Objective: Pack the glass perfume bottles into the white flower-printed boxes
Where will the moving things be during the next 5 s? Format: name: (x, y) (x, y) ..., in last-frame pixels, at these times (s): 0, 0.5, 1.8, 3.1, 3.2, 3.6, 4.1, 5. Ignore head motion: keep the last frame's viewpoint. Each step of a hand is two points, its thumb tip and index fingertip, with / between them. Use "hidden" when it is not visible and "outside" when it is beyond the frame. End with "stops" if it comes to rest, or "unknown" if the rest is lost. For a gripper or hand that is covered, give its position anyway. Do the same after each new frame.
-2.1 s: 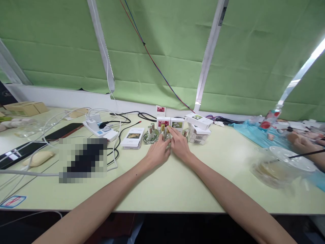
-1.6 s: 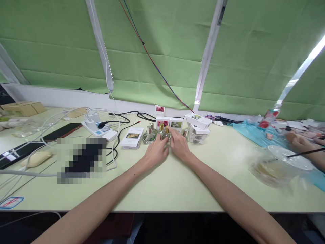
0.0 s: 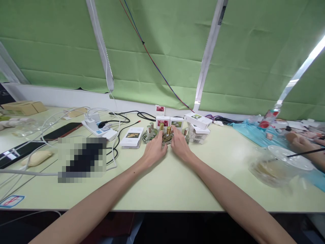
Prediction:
left hand: (165, 143)/(164, 136) (165, 144)/(164, 136) (165, 144)/(165, 134) (165, 145)/(167, 135) (165, 145)/(167, 135) (166, 145)/(167, 135) (166, 145)/(167, 135) (166, 145)/(168, 147)
right hand: (176, 138)/(171, 125) (175, 139)/(170, 125) (175, 136)/(170, 127) (169, 133)/(169, 129) (169, 133)/(169, 129) (169, 133)/(169, 131) (169, 133)/(169, 130) (188, 123)/(185, 119)

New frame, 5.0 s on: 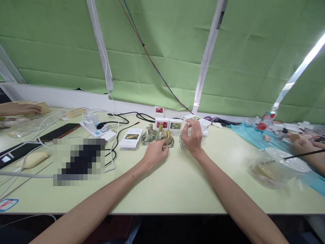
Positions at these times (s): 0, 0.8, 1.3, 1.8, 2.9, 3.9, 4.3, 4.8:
white box with green-and-white flower print: (198, 121) (196, 121) (196, 121) (197, 122) (184, 116) (166, 124) (164, 124) (162, 126)
left hand: (166, 147)/(167, 149) (165, 144)/(165, 141) (164, 146)/(164, 144) (167, 148)/(166, 146) (170, 152)/(171, 140) (172, 144)/(171, 139) (159, 131)/(160, 137) (151, 127)/(153, 121)
right hand: (187, 125)/(184, 121) (197, 122)/(205, 117) (197, 123)/(204, 118) (199, 121)/(202, 119) (190, 123)/(192, 114) (174, 133)/(176, 122) (172, 135)/(180, 119) (165, 140)/(173, 122)

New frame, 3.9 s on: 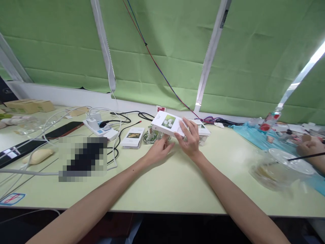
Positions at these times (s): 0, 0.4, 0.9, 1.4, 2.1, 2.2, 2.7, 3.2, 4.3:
white box with green-and-white flower print: (168, 123) (166, 123) (164, 125) (166, 129) (168, 143) stops
left hand: (174, 143)/(173, 138) (160, 130)/(162, 136) (153, 126)/(155, 120) (159, 130)/(159, 123) (162, 131)/(164, 139) (163, 132)/(165, 139) (168, 136)/(165, 139) (168, 142)/(171, 139) (162, 137)/(166, 137)
right hand: (176, 132)/(178, 122) (174, 134)/(182, 118) (167, 139)/(175, 122) (163, 144)/(173, 121) (170, 136)/(174, 125) (172, 134)/(174, 126) (180, 130)/(177, 131) (183, 131)/(178, 138) (182, 130)/(180, 140)

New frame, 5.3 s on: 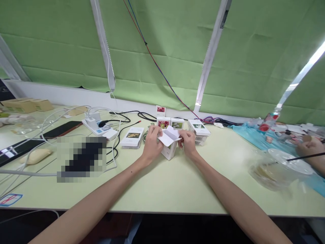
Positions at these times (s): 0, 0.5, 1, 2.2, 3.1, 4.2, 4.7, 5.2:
left hand: (161, 138)/(161, 137) (164, 142)/(164, 134) (170, 138)/(167, 134) (174, 145)/(166, 134) (174, 145)/(166, 135) (173, 143)/(165, 134) stops
right hand: (178, 132)/(180, 140) (175, 134)/(177, 140) (174, 136)/(178, 137) (176, 137)/(173, 131) (176, 138)/(174, 134) (186, 130)/(184, 124) (185, 132)/(182, 124) (184, 132)/(182, 125)

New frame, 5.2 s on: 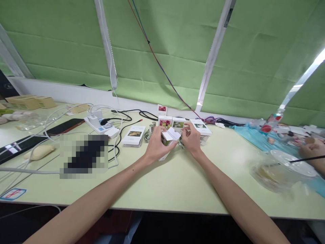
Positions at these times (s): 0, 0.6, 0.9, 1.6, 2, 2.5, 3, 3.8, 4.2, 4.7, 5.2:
white box with green-and-white flower print: (168, 144) (166, 143) (166, 143) (167, 145) (175, 150) (178, 154) (180, 157) (182, 158) (182, 159) stops
round clear glass perfume bottle: (181, 140) (182, 140) (181, 140) (178, 139) (178, 137) (177, 134) (179, 134) hidden hidden (169, 133) (169, 133)
left hand: (175, 142)/(166, 133) (174, 140)/(165, 130) (174, 135)/(162, 130) (174, 137)/(161, 133) (183, 155)/(177, 141) (186, 162)/(181, 144) (187, 167)/(185, 148) (189, 169)/(186, 151) (189, 170)/(187, 151) (190, 172)/(187, 153) (190, 173)/(189, 153)
right hand: (185, 131)/(183, 125) (184, 129)/(182, 128) (185, 128)/(181, 127) (183, 129)/(180, 128) (183, 129)/(180, 129) (183, 130)/(182, 127) (182, 133)/(180, 126) (169, 140)/(168, 126) (171, 140)/(169, 126) (176, 138)/(170, 125) (172, 137)/(171, 126)

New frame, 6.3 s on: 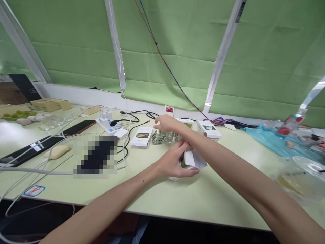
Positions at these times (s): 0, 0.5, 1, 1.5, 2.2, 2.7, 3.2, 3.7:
white box with green-and-white flower print: (190, 161) (189, 161) (189, 161) (190, 163) (190, 163) (189, 165) (189, 167) (189, 170)
round glass perfume bottle with silver top: (159, 138) (159, 138) (158, 139) (155, 141) (149, 146) (148, 150) (156, 151) (162, 148)
left hand: (197, 173)/(196, 150) (196, 172)/(197, 148) (196, 173)/(196, 150) (196, 175)/(197, 151) (196, 174)/(197, 152) (196, 177)/(195, 157) (196, 179)/(194, 158) (196, 184)/(195, 161)
right hand: (155, 127)/(155, 124) (157, 129)/(156, 130) (160, 132)/(152, 131) (154, 135)/(150, 134) (149, 142)/(145, 140) (152, 153)/(143, 145) (163, 152)/(152, 146) (167, 151)/(160, 145)

